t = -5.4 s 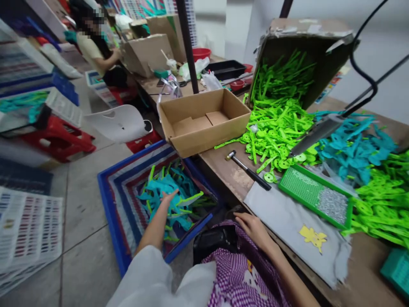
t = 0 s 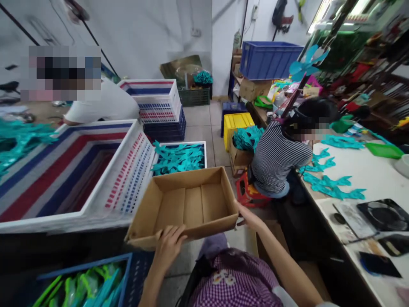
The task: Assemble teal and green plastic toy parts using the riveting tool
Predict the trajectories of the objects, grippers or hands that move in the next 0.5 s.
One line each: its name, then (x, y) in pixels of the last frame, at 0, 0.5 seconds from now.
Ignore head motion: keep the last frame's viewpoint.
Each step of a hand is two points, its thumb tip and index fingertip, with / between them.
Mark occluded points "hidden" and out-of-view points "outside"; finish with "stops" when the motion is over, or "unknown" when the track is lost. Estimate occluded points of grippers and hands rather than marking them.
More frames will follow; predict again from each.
open brown cardboard box: (184, 206) (193, 138)
left hand: (183, 236)/(186, 229) (188, 157)/(189, 155)

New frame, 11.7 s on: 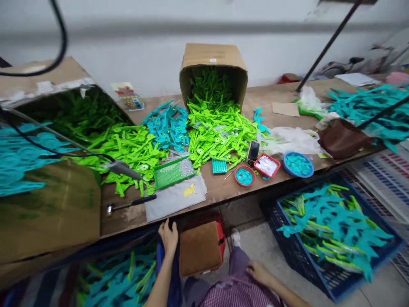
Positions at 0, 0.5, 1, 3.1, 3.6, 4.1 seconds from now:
left hand: (173, 224)/(171, 221) (177, 200)/(169, 203) (177, 202)/(169, 205) outside outside (110, 220)/(101, 213)

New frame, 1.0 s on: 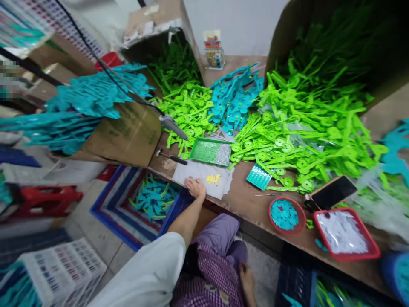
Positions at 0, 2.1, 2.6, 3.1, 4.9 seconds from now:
long curved teal plastic toy body: hidden (89, 115) (38, 117) (50, 117) (206, 153)
left hand: (197, 180)/(191, 177) (86, 112)/(90, 116) (80, 120)/(71, 121) (134, 169)/(131, 160) (210, 183)/(212, 181)

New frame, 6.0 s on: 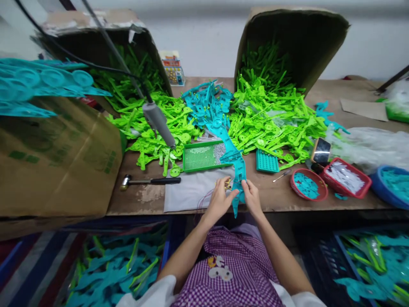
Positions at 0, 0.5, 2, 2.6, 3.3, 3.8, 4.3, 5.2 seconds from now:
long curved teal plastic toy body: (233, 157) (226, 152) stops
right hand: (243, 181)/(239, 185) (285, 174)/(281, 174) (270, 163)/(267, 159) (269, 165)/(267, 164) (262, 162)/(260, 161) (267, 163)/(265, 164) (266, 163)/(264, 162) (239, 171)/(237, 171)

